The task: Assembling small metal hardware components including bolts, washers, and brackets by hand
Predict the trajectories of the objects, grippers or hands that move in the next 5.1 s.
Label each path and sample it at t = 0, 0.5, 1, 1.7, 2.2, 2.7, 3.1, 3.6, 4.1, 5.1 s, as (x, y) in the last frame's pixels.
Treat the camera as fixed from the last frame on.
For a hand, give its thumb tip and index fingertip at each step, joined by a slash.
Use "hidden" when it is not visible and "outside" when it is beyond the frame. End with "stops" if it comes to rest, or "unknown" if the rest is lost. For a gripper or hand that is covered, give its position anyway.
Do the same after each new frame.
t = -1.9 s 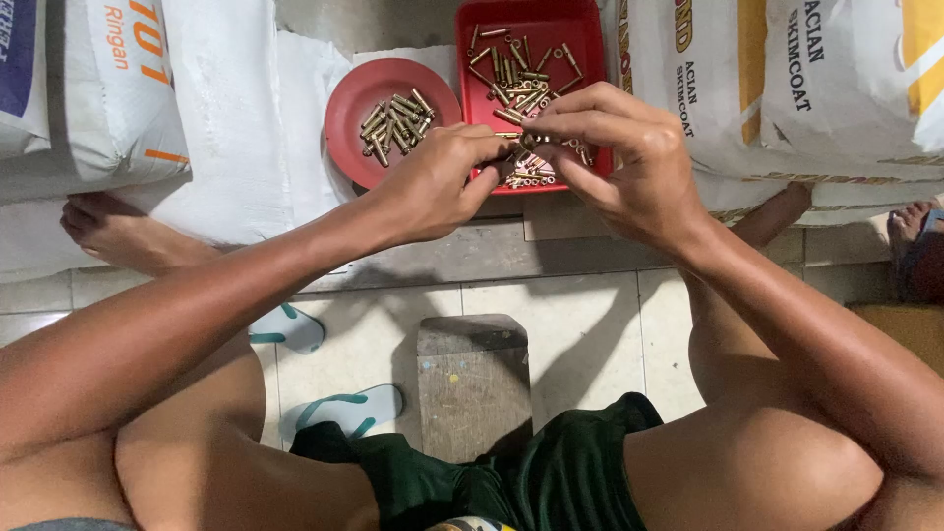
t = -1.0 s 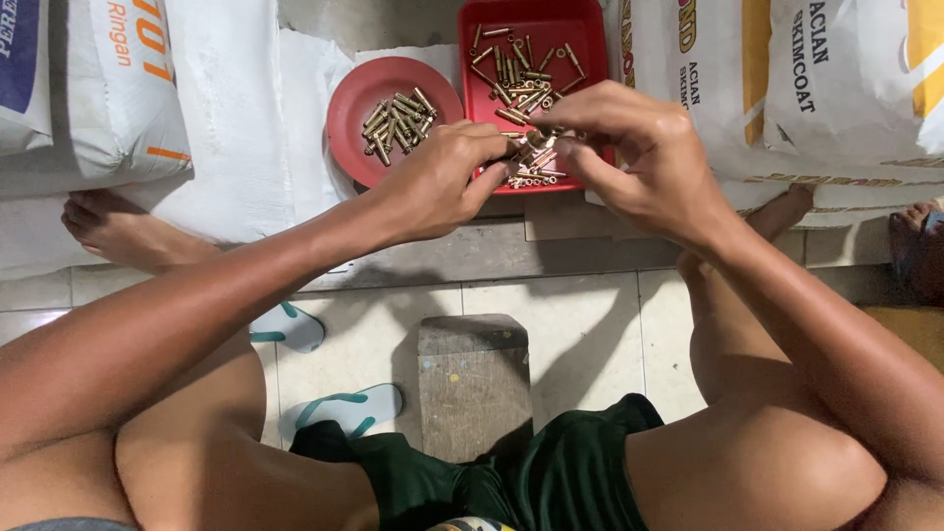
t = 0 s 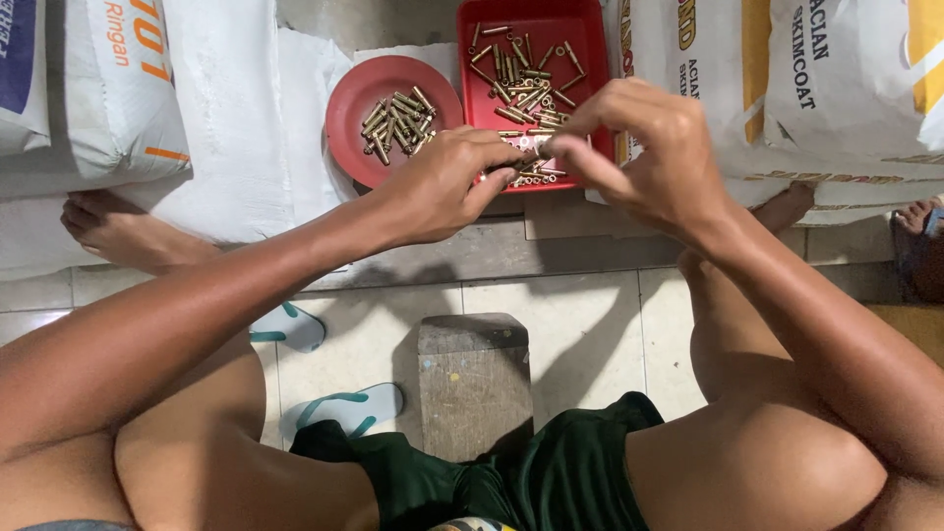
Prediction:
brass sleeve anchor bolt: (533, 155) (535, 153) (533, 153) (531, 153) (539, 154) (540, 145) (540, 145) (534, 139) (505, 135) (422, 125)
left hand: (504, 174)/(520, 166) (506, 175)/(520, 168) (505, 174)/(509, 172) (505, 174)/(509, 174) (507, 168)/(505, 175) (508, 164)/(523, 162) (510, 161)/(520, 163) (505, 160)/(513, 165) (484, 145)/(492, 137) (407, 133)/(406, 147)
right hand: (558, 141)/(567, 137) (570, 126)/(568, 122) (566, 157)/(542, 127) (562, 153)/(547, 131) (559, 175)/(536, 132) (562, 157)/(545, 107) (570, 140)/(556, 106) (557, 149)/(545, 124) (524, 127)/(534, 146) (452, 101)/(449, 107)

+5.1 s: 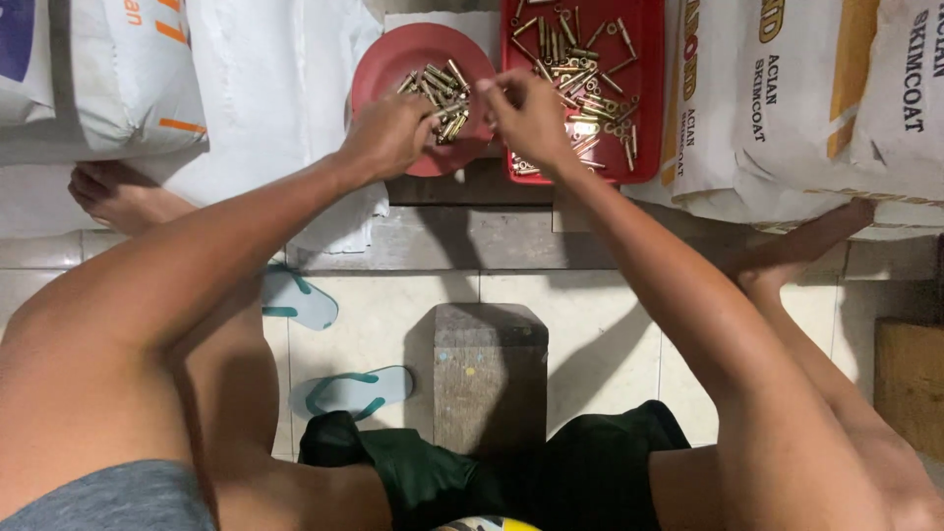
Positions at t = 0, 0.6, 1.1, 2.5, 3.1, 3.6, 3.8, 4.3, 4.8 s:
brass sleeve anchor bolt: hidden hidden hidden hidden hidden hidden hidden (569, 117) (549, 97)
left hand: (432, 118)/(429, 132) (529, 156)/(533, 150) (523, 164)/(530, 164) (525, 99)/(522, 105) (525, 111)/(524, 112) (522, 114)/(520, 117) (522, 111)/(520, 112) (521, 111)/(520, 111) (532, 105)/(545, 84)
right hand: (486, 87)/(481, 92) (577, 162)/(573, 157) (577, 160)/(562, 161) (547, 137)/(552, 130) (568, 134)/(570, 127) (553, 176)/(554, 165) (553, 169)/(554, 162) (562, 123)/(557, 109) (547, 103)/(551, 88)

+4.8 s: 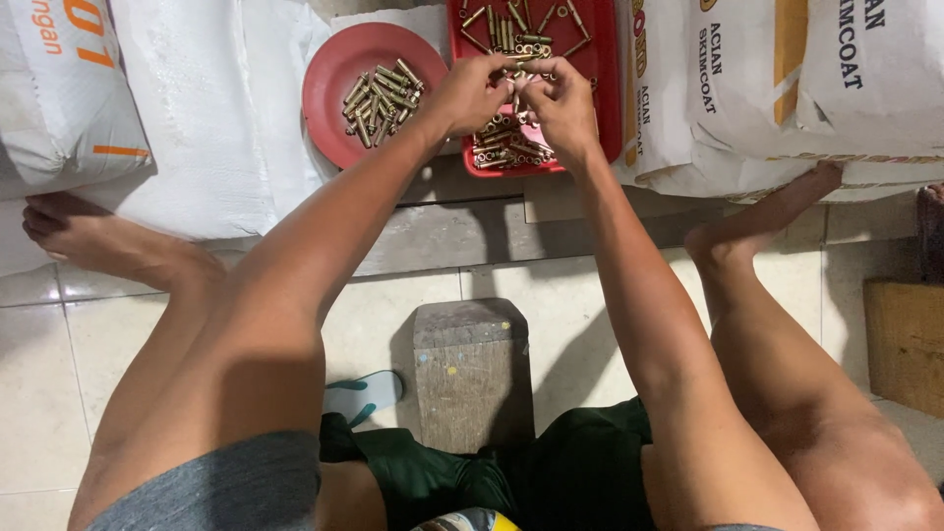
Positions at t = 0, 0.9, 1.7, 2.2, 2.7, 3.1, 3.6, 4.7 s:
brass sleeve anchor bolt: (522, 77) (503, 47) (487, 54) (490, 59) (489, 60) (488, 57) (487, 42) outside
small brass washer: hidden hidden hidden hidden hidden hidden (494, 78) outside
left hand: (505, 86)/(517, 62) (489, 40)/(490, 35) (467, 43)/(472, 43) (471, 51)/(474, 50) (473, 48)/(476, 49) (472, 47)/(476, 47) (467, 28)/(474, 25) outside
right hand: (519, 83)/(522, 67) (530, 50)/(523, 58) (509, 118)/(502, 101) (506, 111)/(505, 100) (509, 125)/(513, 89) (504, 119)/(506, 100) (499, 85)/(498, 76) outside

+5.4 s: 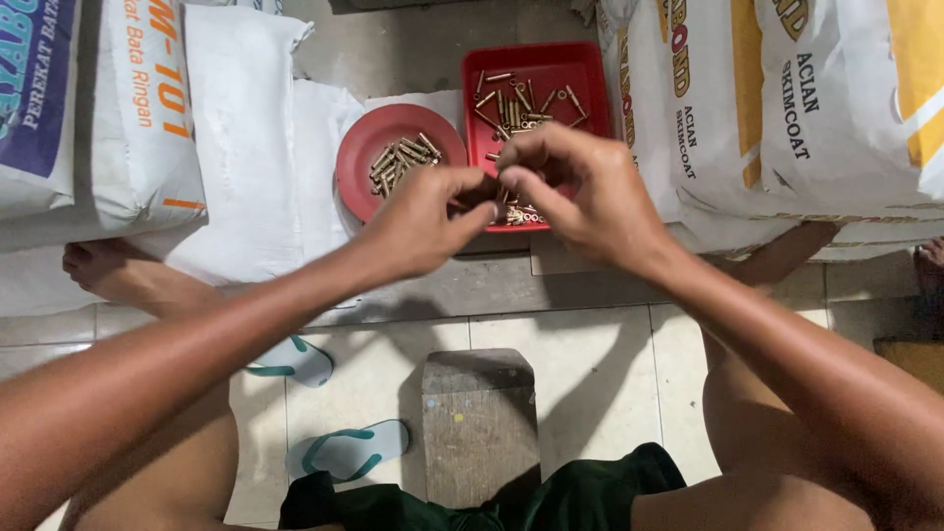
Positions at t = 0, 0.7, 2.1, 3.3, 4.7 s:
brass sleeve anchor bolt: (501, 189) (506, 211) (484, 174) (476, 185) (533, 248)
small brass washer: (537, 142) (517, 200) (487, 160) (479, 173) (545, 241)
small brass hex nut: hidden hidden hidden (520, 183) (548, 242)
left hand: (487, 208)/(500, 208) (481, 233)/(497, 223) (481, 198)/(491, 191) (467, 203)/(477, 195) (502, 267)/(523, 247)
right hand: (511, 173)/(505, 161) (529, 198)/(522, 188) (561, 168)/(556, 148) (526, 189)/(527, 180) (569, 261)/(555, 230)

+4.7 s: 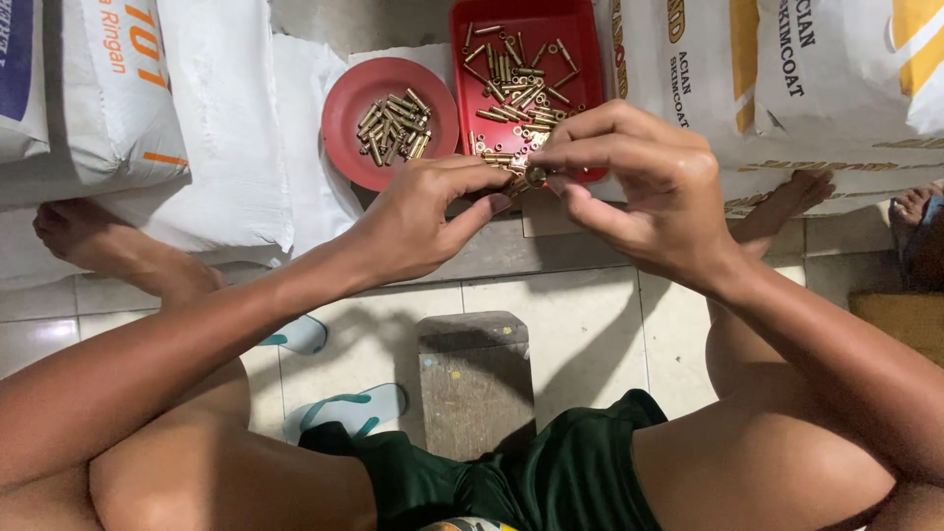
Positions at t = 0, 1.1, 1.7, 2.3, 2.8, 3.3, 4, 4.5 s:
brass sleeve anchor bolt: (522, 181) (523, 181) (529, 182) (535, 189) (528, 185) (533, 185) (534, 187) (539, 190)
small brass washer: (535, 176) (536, 167) (545, 171) (554, 183) (544, 178) (551, 173) stops
small brass hex nut: (538, 173) (540, 164) (548, 167) (558, 180) (548, 174) (554, 172) stops
left hand: (490, 205)/(512, 184) (501, 203)/(524, 181) (505, 205)/(518, 199) (507, 207)/(527, 188) (505, 205)/(521, 201) (507, 209)/(519, 211) (509, 208)/(512, 210) (515, 210)/(525, 204)
right hand: (561, 193)/(546, 158) (550, 174)/(554, 147) (561, 184)/(550, 154) (563, 198)/(555, 169) (563, 186)/(551, 161) (577, 188)/(547, 159) (574, 185)/(551, 158) (567, 190)/(554, 162)

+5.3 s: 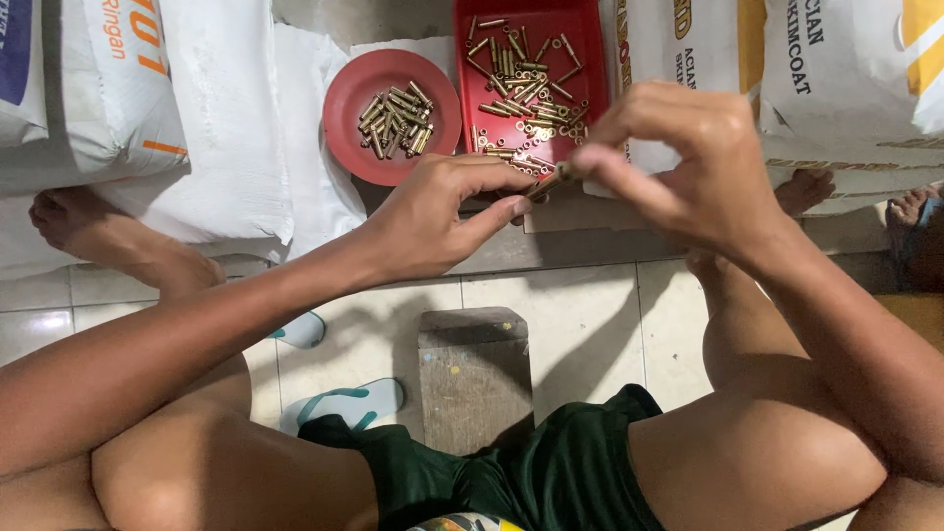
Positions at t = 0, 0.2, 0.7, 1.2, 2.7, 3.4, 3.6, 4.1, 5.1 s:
brass sleeve anchor bolt: (546, 184) (548, 181) (549, 181) (549, 181) (451, 86) (402, 196) (406, 155) hidden hidden
small brass washer: (563, 173) (567, 171) (568, 171) (567, 171) (461, 69) hidden hidden hidden hidden
small brass hex nut: (568, 170) (570, 169) (571, 169) (571, 168) (465, 65) hidden hidden hidden hidden
left hand: (518, 208)/(539, 192) (521, 206)/(530, 199) (520, 206)/(533, 184) (520, 206)/(535, 184) (437, 117)/(449, 124) (393, 208)/(394, 214) (397, 167)/(396, 159) (463, 127)/(450, 119) (492, 155)/(499, 147)
right hand: (580, 151)/(593, 162) (582, 186)/(563, 139) (598, 158)/(581, 147) (598, 160)/(589, 136) (474, 84)/(461, 57) (414, 178)/(417, 186) (425, 147)/(421, 147) (550, 137)/(555, 124) (524, 167)/(518, 161)

